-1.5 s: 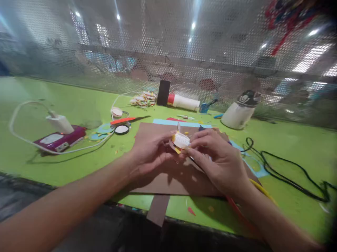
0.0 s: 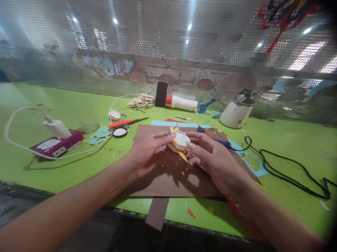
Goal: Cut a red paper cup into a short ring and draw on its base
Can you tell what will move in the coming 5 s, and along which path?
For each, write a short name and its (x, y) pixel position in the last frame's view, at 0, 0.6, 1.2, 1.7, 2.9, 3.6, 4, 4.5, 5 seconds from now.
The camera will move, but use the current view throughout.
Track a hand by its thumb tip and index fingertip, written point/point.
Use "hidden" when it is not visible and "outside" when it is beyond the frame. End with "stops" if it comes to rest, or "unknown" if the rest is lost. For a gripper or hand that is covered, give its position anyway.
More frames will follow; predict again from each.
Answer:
paper cup turtle with yellow limbs: (180, 141) (181, 143) (180, 142) (180, 148) (187, 141) (188, 143) (189, 146) stops
left hand: (177, 137)/(183, 135) (181, 140)/(186, 137) (175, 137)/(183, 137) (179, 138)/(186, 144) (191, 152)/(189, 134) (191, 154)/(190, 135) (191, 156)/(193, 141) (191, 155)/(192, 136) (192, 156)/(195, 139)
right hand: (185, 143)/(183, 136) (186, 149)/(181, 139) (185, 144)/(180, 142) (189, 151)/(185, 155) (193, 147)/(193, 151) (194, 149)/(195, 157) (193, 151)/(194, 158) (196, 153)/(199, 164) (197, 155)/(202, 166)

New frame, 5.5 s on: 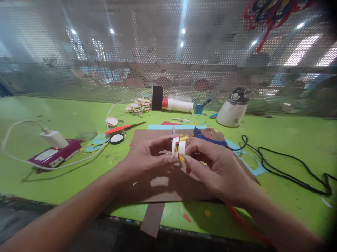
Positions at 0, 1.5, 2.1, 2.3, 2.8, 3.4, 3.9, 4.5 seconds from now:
paper cup turtle with yellow limbs: (179, 149) (179, 152) (182, 160) (182, 155) (180, 151) (181, 151) (181, 155) (182, 156)
left hand: (181, 159)/(183, 138) (180, 161)/(184, 141) (173, 146)/(178, 154) (175, 154)/(182, 151) (180, 152)/(184, 153) (181, 150)/(184, 152) (183, 158)/(182, 163) (184, 155)/(182, 163)
right hand: (187, 157)/(189, 166) (191, 148)/(192, 148) (188, 157)/(187, 151) (189, 151)/(188, 146) (190, 152)/(186, 144) (187, 151)/(185, 144) (184, 149)/(181, 146) (185, 144)/(181, 144)

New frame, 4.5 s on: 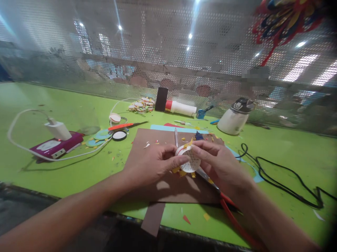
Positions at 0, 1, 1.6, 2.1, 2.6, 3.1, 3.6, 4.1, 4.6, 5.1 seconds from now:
paper cup turtle with yellow limbs: (187, 158) (189, 157) (188, 148) (188, 150) (188, 152) (189, 153) (189, 154) (189, 154) (188, 152) (189, 151)
left hand: (191, 158)/(186, 165) (187, 160)/(181, 156) (187, 159)/(181, 148) (186, 158)/(180, 146) (186, 159)/(182, 148) (184, 159)/(182, 150) (185, 158)/(184, 152) (182, 156)/(181, 155) (184, 158)/(181, 154) (188, 167)/(184, 152)
right hand: (192, 148)/(187, 147) (194, 154)/(189, 139) (194, 158)/(190, 163) (191, 162)/(189, 168) (193, 163)/(192, 170) (195, 163)/(196, 173) (195, 163)/(194, 173) (196, 161)/(192, 171) (194, 161)/(190, 170) (192, 160)/(189, 167)

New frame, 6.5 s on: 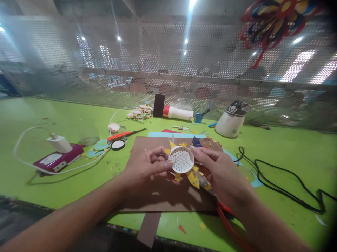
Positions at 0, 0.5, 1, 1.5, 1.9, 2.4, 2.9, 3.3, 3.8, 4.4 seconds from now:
paper cup turtle with yellow limbs: (182, 160) (180, 162) (180, 171) (180, 175) (180, 178) (180, 180) (180, 180) (180, 180) (174, 158) (172, 155)
left hand: (176, 164)/(176, 159) (176, 161)/(179, 159) (178, 164)/(182, 170) (179, 167)/(184, 179) (180, 170)/(177, 184) (179, 172)/(183, 184) (180, 171)/(183, 184) (181, 171)/(183, 187) (171, 152)/(181, 159) (167, 150)/(178, 154)
right hand: (190, 148)/(183, 156) (186, 153)/(183, 157) (180, 160)/(180, 153) (192, 147)/(188, 153) (184, 158)/(185, 162) (184, 165)/(182, 166) (185, 159)/(185, 163) (195, 146)/(198, 155) (185, 150)/(181, 165) (183, 154)/(180, 146)

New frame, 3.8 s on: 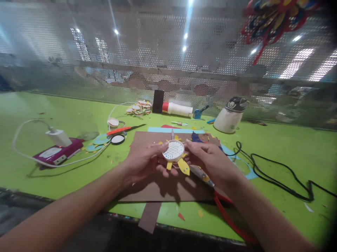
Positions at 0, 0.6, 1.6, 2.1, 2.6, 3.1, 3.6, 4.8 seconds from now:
paper cup turtle with yellow limbs: (174, 150) (172, 148) (177, 147) (176, 163) (175, 156) stops
left hand: (171, 145)/(181, 152) (167, 143)/(178, 147) (171, 145)/(178, 145) (178, 156)/(178, 154) (175, 158)/(175, 149) (174, 158)/(173, 149) (175, 161)/(171, 150) (174, 155)/(172, 146)
right hand: (185, 142)/(181, 157) (183, 147)/(180, 139) (183, 152)/(189, 126) (183, 163)/(179, 132) (184, 161)/(178, 135) (179, 158)/(175, 151) (179, 160)/(178, 154) (179, 155)/(177, 151)

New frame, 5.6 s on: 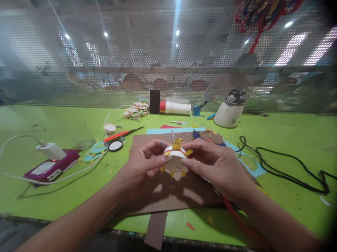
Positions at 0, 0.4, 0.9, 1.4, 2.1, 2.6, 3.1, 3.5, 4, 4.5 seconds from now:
paper cup turtle with yellow limbs: (175, 158) (175, 161) (173, 164) (173, 162) (174, 164) (174, 165) stops
left hand: (173, 157)/(170, 148) (176, 155)/(177, 152) (172, 154)/(168, 155) (168, 149)/(170, 152) (169, 148)/(170, 150) (171, 150)/(168, 153) (166, 141)/(169, 152) (173, 151)/(168, 154) (181, 161)/(171, 155) (181, 159)/(173, 157)
right hand: (182, 161)/(180, 151) (180, 161)/(178, 154) (181, 165)/(179, 154) (181, 162)/(179, 152) (181, 160)/(177, 151) (181, 160)/(178, 155) (180, 160)/(178, 156) (179, 162)/(177, 157) (179, 160)/(177, 154) (181, 151)/(180, 154)

